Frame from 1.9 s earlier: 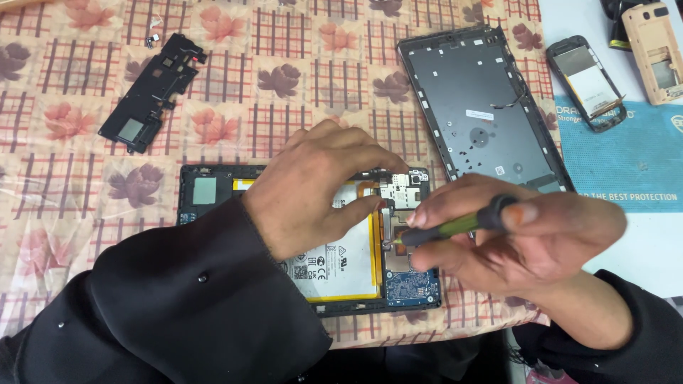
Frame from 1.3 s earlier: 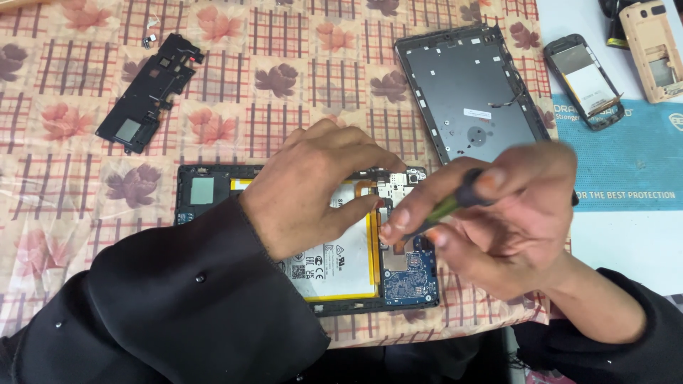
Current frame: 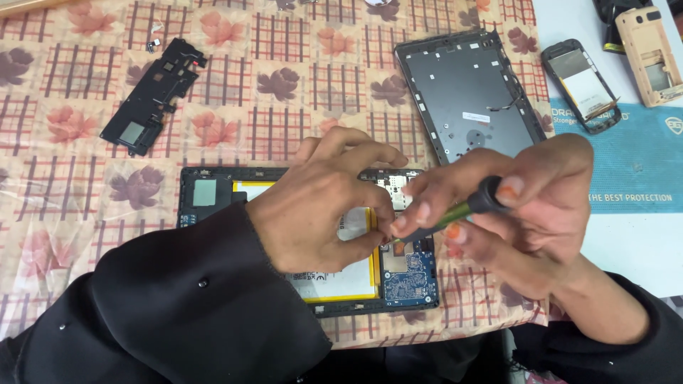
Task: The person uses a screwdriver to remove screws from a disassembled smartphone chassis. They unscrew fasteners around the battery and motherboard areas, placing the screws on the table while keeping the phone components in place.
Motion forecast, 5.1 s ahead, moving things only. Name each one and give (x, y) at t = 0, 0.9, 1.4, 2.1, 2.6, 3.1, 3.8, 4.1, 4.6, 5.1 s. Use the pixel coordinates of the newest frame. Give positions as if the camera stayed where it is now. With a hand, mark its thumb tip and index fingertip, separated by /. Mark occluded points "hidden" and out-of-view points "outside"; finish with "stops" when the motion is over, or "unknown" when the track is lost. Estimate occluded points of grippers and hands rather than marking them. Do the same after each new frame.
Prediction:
green and black screwdriver: (448, 217) (460, 205) (497, 200) (484, 240) (553, 153) (514, 110) (495, 115) (486, 157) (451, 216) (448, 239)
left hand: (373, 244)/(376, 235) (369, 255)/(371, 242) (386, 236)/(399, 215) (390, 217)/(397, 208) (396, 270)/(425, 172) (395, 282)/(429, 132) (388, 317)/(415, 125) (378, 328)/(426, 142) (381, 334)/(437, 152) (376, 324)/(460, 174)
right hand: (448, 226)/(481, 180) (472, 216)/(517, 160) (488, 193)/(528, 140) (428, 209)/(437, 199) (509, 129)/(584, 100) (504, 116)/(498, 62) (477, 132)/(567, 69) (464, 174)/(548, 100) (427, 238)/(488, 163) (433, 273)/(481, 194)

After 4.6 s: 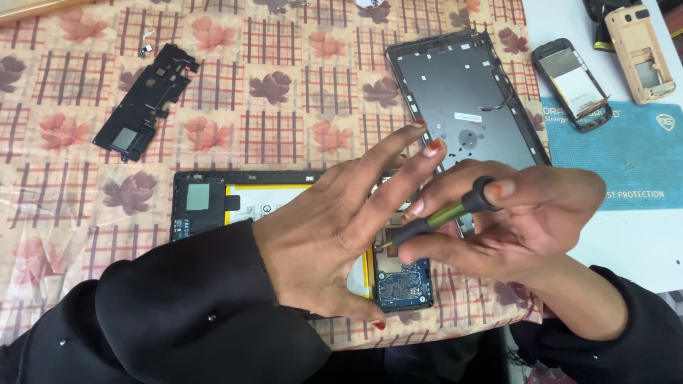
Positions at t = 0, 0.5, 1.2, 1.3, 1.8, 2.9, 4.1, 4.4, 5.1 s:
green and black screwdriver: (440, 218) (438, 241) (435, 267) (451, 249) (446, 267) hidden hidden hidden (514, 288)
left hand: (375, 337)/(423, 154) (370, 327)/(448, 175) (376, 321)/(435, 150) (372, 287)/(427, 150) (364, 277)/(371, 268) (372, 269)/(377, 254) (375, 267)/(384, 247) (378, 267)/(382, 252) (380, 268)/(386, 245)
right hand: (418, 240)/(474, 165) (425, 274)/(468, 195) (441, 285)/(474, 249) (459, 275)/(490, 237) (469, 292)/(501, 267) (552, 289)/(550, 296) (516, 357)/(505, 334) (536, 325)/(549, 295) (470, 297)/(612, 285)

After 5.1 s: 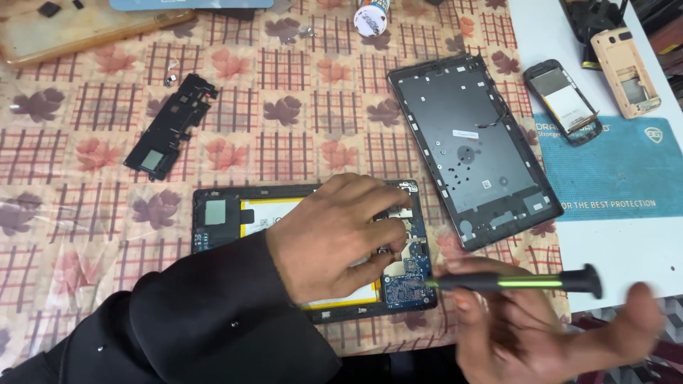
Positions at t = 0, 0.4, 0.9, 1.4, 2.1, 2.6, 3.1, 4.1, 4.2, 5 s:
green and black screwdriver: (507, 282) (464, 268) (460, 270) (453, 275) (446, 292) (462, 282) (488, 293) (489, 299) (491, 296) (591, 306)
left hand: (383, 267)/(388, 246) (384, 267)/(387, 246) (383, 266)/(387, 247) (379, 270)/(388, 252) (377, 270)/(382, 260) (364, 292)/(374, 278) (374, 287)/(385, 264) (404, 275)/(420, 266) (405, 275)/(427, 268) (379, 309)/(431, 248)
right hand: (468, 292)/(595, 274) (432, 281)/(526, 252) (440, 287)/(517, 265) (428, 289)/(485, 253) (428, 307)/(486, 270) (471, 293)/(532, 268) (476, 278)/(535, 248) (443, 282)/(537, 266) (446, 279)/(542, 269) (584, 309)/(594, 264)

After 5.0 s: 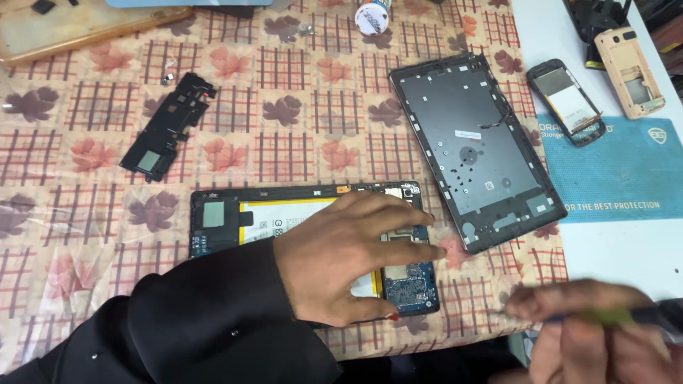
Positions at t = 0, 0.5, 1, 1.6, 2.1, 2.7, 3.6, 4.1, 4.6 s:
green and black screwdriver: (598, 315) (526, 325) (511, 327) (503, 333) (513, 328) (530, 328) (539, 290) (549, 285) (595, 252)
left hand: (383, 317)/(436, 256) (389, 316)/(417, 281) (388, 318)/(415, 281) (388, 318)/(414, 286) (393, 324)/(417, 302) (395, 317)/(416, 301) (402, 325)/(397, 317) (428, 321)/(424, 302) (466, 230)/(489, 157)
right hand: (591, 318)/(601, 272) (554, 319)/(504, 305) (501, 328)/(531, 298) (479, 359)/(564, 349) (497, 358)/(558, 329) (486, 331)/(545, 301) (532, 299)/(617, 267) (545, 295)/(636, 256) (591, 267)/(675, 248)

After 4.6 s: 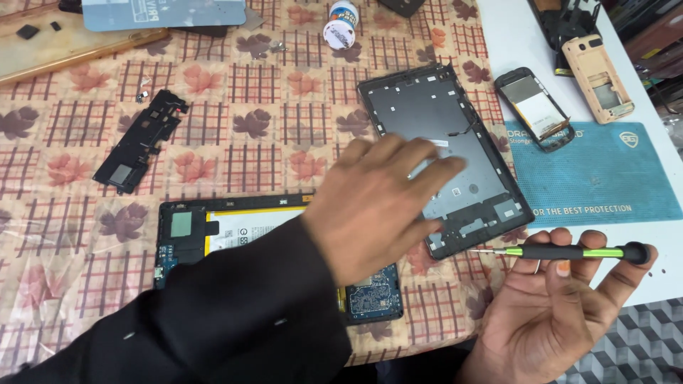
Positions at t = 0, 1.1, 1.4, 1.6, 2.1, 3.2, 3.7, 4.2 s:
green and black screwdriver: (563, 252) (558, 257) (553, 270) (513, 278) (452, 303) (443, 284) (564, 311) (566, 307)
open tablet chassis with white battery: (276, 263) (275, 198) (323, 217) (318, 220) (328, 221) stops
left hand: (433, 231)/(453, 160) (319, 227)/(264, 119) (330, 304)/(299, 208) (323, 332)/(307, 283) (315, 347)/(303, 314) (310, 350)/(302, 322) (295, 351)/(287, 330) (291, 352)/(276, 340)
right hand: (557, 267)/(642, 247) (555, 266)/(633, 243) (541, 277)/(642, 263) (496, 280)/(597, 265) (442, 304)/(515, 270) (423, 287)/(506, 260) (565, 308)/(661, 313) (561, 309)/(644, 313)

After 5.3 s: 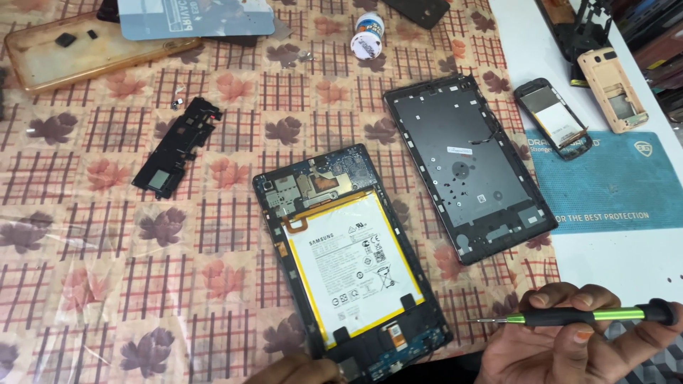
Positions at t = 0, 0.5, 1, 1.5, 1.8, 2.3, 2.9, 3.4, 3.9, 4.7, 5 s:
green and black screwdriver: (576, 316) (577, 315) (572, 314) (560, 313) (559, 312) (562, 313) (562, 316) (560, 314) (561, 299) (521, 232) (520, 228)
open tablet chassis with white battery: (347, 261) (353, 259) (347, 231) (339, 225) (339, 225) (339, 225) (339, 225) (339, 225) (345, 229) (354, 229) (356, 227)
black plastic speaker cover: (178, 147) (178, 147) (178, 147) (178, 147) (189, 152) (348, 315) (338, 312) (336, 312) (346, 314) (375, 313) (378, 312)
left hand: (333, 363)/(326, 366) (331, 375)/(327, 376) (293, 340)/(290, 338) (189, 209)/(176, 152) (162, 192)/(157, 158) (283, 316)/(294, 290) (281, 326)/(294, 302) (302, 326)/(312, 314) (365, 333)/(363, 332) (394, 334)/(393, 331) (396, 334)/(391, 331)
right hand: (575, 318)/(663, 310) (575, 311)/(662, 311) (563, 319)/(655, 307) (557, 315)/(640, 306) (555, 309)/(636, 304) (553, 315)/(645, 306) (552, 317)/(641, 308) (548, 318)/(635, 313) (547, 295)/(617, 295) (520, 247)/(573, 273) (519, 225)/(573, 252)

